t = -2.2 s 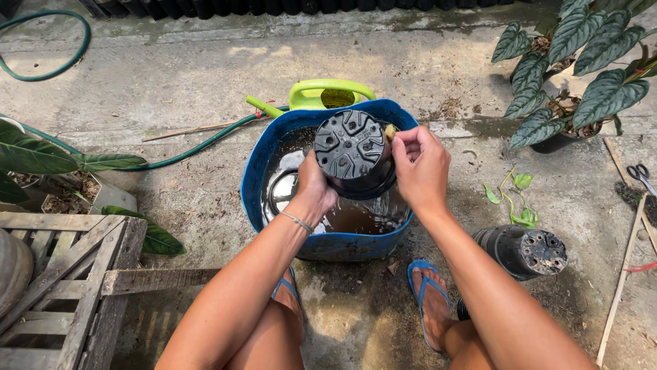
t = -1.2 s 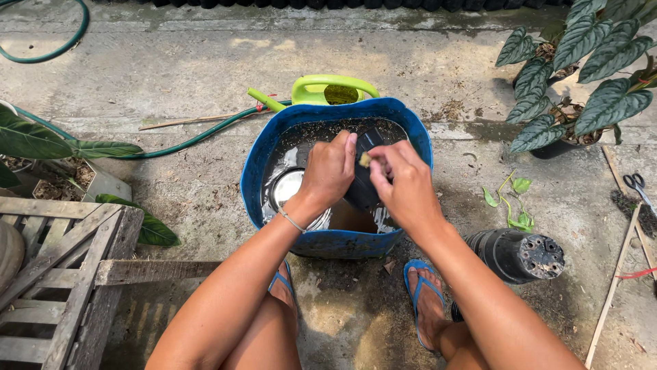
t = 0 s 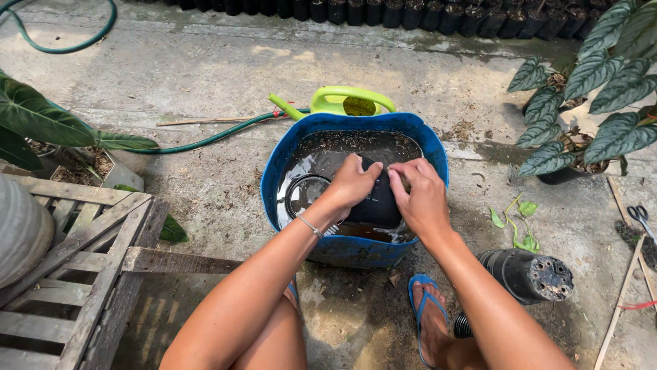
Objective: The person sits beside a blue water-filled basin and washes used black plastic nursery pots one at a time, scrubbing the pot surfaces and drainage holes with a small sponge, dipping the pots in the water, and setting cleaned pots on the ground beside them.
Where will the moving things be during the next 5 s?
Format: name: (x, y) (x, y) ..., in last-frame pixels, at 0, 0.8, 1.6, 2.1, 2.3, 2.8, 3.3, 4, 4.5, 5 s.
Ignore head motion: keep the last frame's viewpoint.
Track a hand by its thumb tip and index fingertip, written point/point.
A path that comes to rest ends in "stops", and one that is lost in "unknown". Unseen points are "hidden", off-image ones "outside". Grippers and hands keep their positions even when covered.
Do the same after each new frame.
black plastic nursery pot: (376, 197) (375, 179) (375, 150) (380, 156) (391, 158) (399, 175) (395, 187) (397, 177) (391, 170) (393, 184)
small yellow sponge: (387, 172) (389, 164) (405, 159) hidden hidden hidden (395, 166) (386, 177) (379, 186) (402, 162)
left hand: (378, 164)/(365, 173) (359, 146)/(349, 162) (350, 145)/(364, 144) (341, 138)/(354, 143) (343, 144)/(344, 129) (399, 217)/(390, 132) (394, 218)/(392, 148) (398, 208)/(394, 145) (392, 203)/(384, 140) (393, 219)/(390, 147)
right hand: (391, 173)/(392, 166) (396, 171)/(393, 159) (414, 164)/(414, 161) (425, 157)/(425, 154) (431, 157)/(431, 155) (426, 166)/(422, 160) (407, 177)/(405, 166) (401, 179)/(405, 169) (386, 193)/(383, 181) (408, 175)/(408, 163)

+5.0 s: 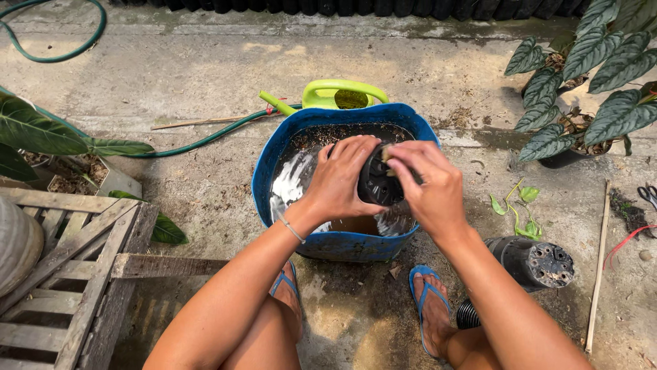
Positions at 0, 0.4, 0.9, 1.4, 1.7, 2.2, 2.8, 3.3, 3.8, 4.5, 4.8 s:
black plastic nursery pot: (381, 176) (379, 169) (368, 153) (378, 170) (378, 170) (369, 158) (384, 160) (386, 169) (385, 176) (384, 166) (381, 164)
small yellow sponge: (387, 153) (392, 158) (383, 171) (379, 174) (417, 151) (374, 169) (389, 162) (378, 155) (380, 163) (423, 151) (393, 168)
left hand: (383, 212)/(376, 139) (381, 207)/(373, 135) (376, 187)/(352, 119) (382, 206)/(377, 136) (379, 208)/(370, 136) (373, 194)/(356, 126) (388, 197)/(371, 127) (389, 203)/(377, 136) (384, 211)/(381, 140) (384, 206)/(373, 130) (380, 201)/(372, 132)
right hand: (394, 166)/(393, 154) (400, 165)/(398, 152) (390, 174)/(386, 168) (390, 182)/(382, 174) (422, 153)/(422, 147) (385, 180)/(376, 166) (394, 175)/(391, 165) (380, 175)/(381, 161) (388, 175)/(384, 164) (428, 156)/(424, 147) (399, 176)/(394, 167)

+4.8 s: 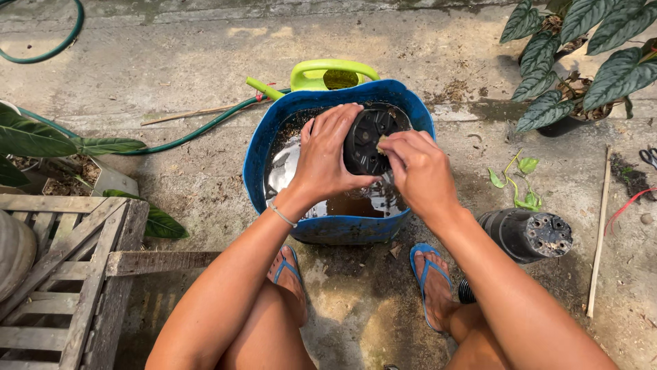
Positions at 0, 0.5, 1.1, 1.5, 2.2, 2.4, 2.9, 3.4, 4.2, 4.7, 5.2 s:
black plastic nursery pot: (371, 142) (359, 137) (374, 151) (373, 152) (372, 149) (373, 152) (365, 134) (367, 143) (375, 149) (366, 141) (359, 151)
small yellow sponge: (383, 145) (381, 153) (397, 151) (402, 140) (389, 146) (386, 148) (377, 149) (383, 145) (409, 130) (388, 136) (389, 134)
left hand: (372, 181)/(359, 109) (364, 175)/(342, 103) (377, 190)/(364, 116) (372, 193)/(362, 117) (375, 188)/(361, 117) (373, 189)/(361, 118) (371, 172)/(346, 103) (370, 184)/(357, 108) (376, 190)/(365, 113) (368, 181)/(352, 109) (372, 176)/(337, 128)
right hand: (390, 153)/(384, 144) (384, 160)/(384, 148) (400, 151)/(398, 144) (404, 144)/(401, 135) (386, 148)/(384, 141) (386, 148)/(384, 140) (384, 153)/(380, 147) (389, 149)/(385, 144) (417, 134)/(418, 128) (391, 146)/(385, 135) (385, 141)/(385, 134)

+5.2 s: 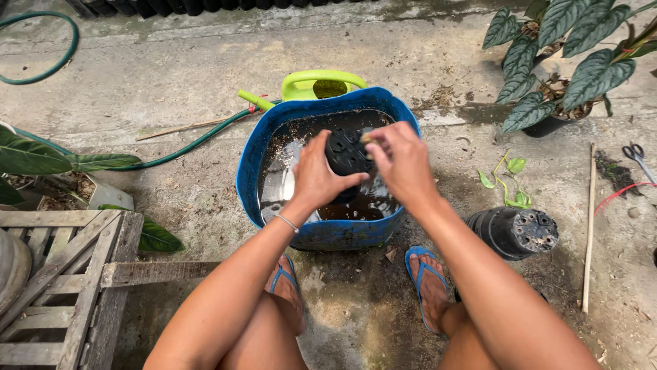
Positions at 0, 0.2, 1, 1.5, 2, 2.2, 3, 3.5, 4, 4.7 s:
black plastic nursery pot: (348, 157) (354, 160) (323, 140) (325, 145) (337, 152) (338, 149) (349, 148) (353, 153) (357, 142) (332, 136)
small yellow sponge: (366, 138) (343, 158) (263, 181) (263, 181) (263, 181) (263, 181) (338, 145) (337, 153) (361, 164) (351, 149)
left hand: (361, 181)/(325, 135) (365, 166)/(332, 130) (341, 156)/(296, 108) (344, 164)/(296, 109) (354, 176)/(313, 117) (354, 171)/(312, 115) (362, 182)/(333, 114) (365, 189)/(338, 122) (366, 178)/(334, 111) (348, 172)/(310, 105)
right hand: (370, 147)/(370, 140) (345, 157)/(350, 149) (341, 338)/(339, 324) (334, 342)/(337, 330) (327, 336)/(334, 328) (339, 275)/(350, 270) (371, 152)/(362, 148) (369, 156)/(357, 146) (375, 161)/(368, 152) (377, 157)/(366, 148)

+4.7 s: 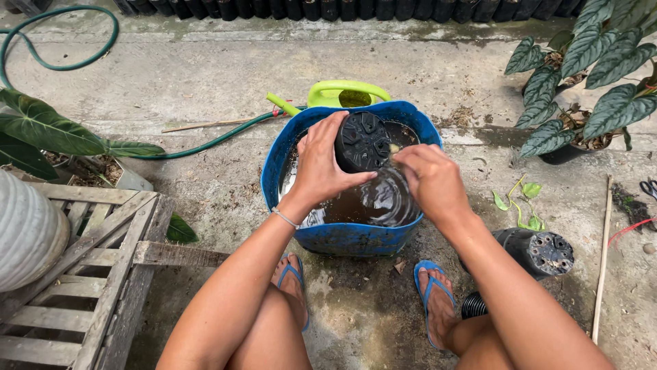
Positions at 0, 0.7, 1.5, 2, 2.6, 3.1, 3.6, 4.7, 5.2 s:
black plastic nursery pot: (362, 143) (373, 154) (384, 158) (382, 157) (378, 152) (382, 158) (381, 154) (387, 157) (383, 150)
small yellow sponge: (395, 151) (401, 144) (412, 153) (394, 157) (395, 159) (414, 144) (421, 141) (409, 149) (403, 163)
left hand: (374, 178)/(346, 112) (377, 192)/(359, 124) (383, 194)/(370, 126) (385, 193)/(371, 126) (383, 190)/(365, 120) (383, 195)/(371, 124) (385, 191)/(368, 121) (389, 193)/(377, 125) (386, 186)/(366, 120)
right hand: (403, 166)/(394, 157) (417, 161)/(404, 147) (414, 159)/(410, 153) (395, 168)/(388, 159) (398, 166)/(391, 159) (420, 153)/(411, 144) (433, 154)/(423, 140) (409, 162)/(405, 149) (402, 172)/(398, 166)

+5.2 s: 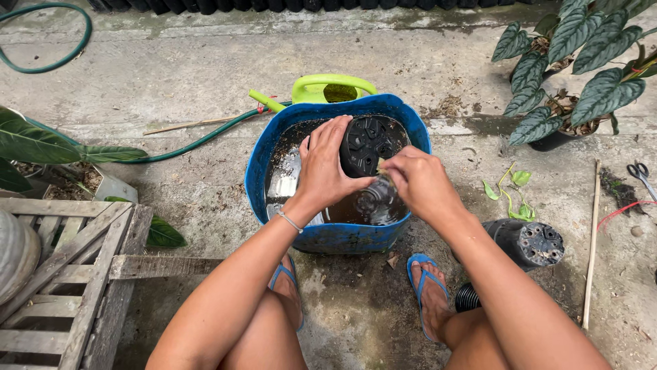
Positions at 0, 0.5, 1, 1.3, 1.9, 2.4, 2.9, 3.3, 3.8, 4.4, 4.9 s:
black plastic nursery pot: (368, 147) (374, 154) (364, 149) (352, 178) (347, 213) (351, 209) (347, 160) (378, 154) (363, 156) (368, 156) (401, 174)
small yellow sponge: (382, 165) (408, 141) (405, 144) (377, 192) hidden hidden (382, 173) (390, 182) (360, 180) (358, 152) (398, 134)
left hand: (372, 184)/(348, 116) (376, 192)/(360, 120) (369, 186)/(347, 119) (367, 174)/(339, 152) (364, 189)/(335, 198) (367, 188)/(338, 194) (337, 139)/(332, 146) (352, 144)/(338, 145) (345, 147)/(356, 141) (349, 136)/(359, 128) (383, 168)/(393, 155)
right hand: (387, 168)/(383, 163) (415, 144)/(407, 139) (413, 147)/(408, 141) (384, 187)/(379, 188) (381, 223)/(378, 217) (381, 197)/(385, 195) (377, 187)/(378, 158) (396, 162)/(404, 171) (357, 189)/(364, 163) (366, 168)/(357, 152) (403, 135)/(404, 130)

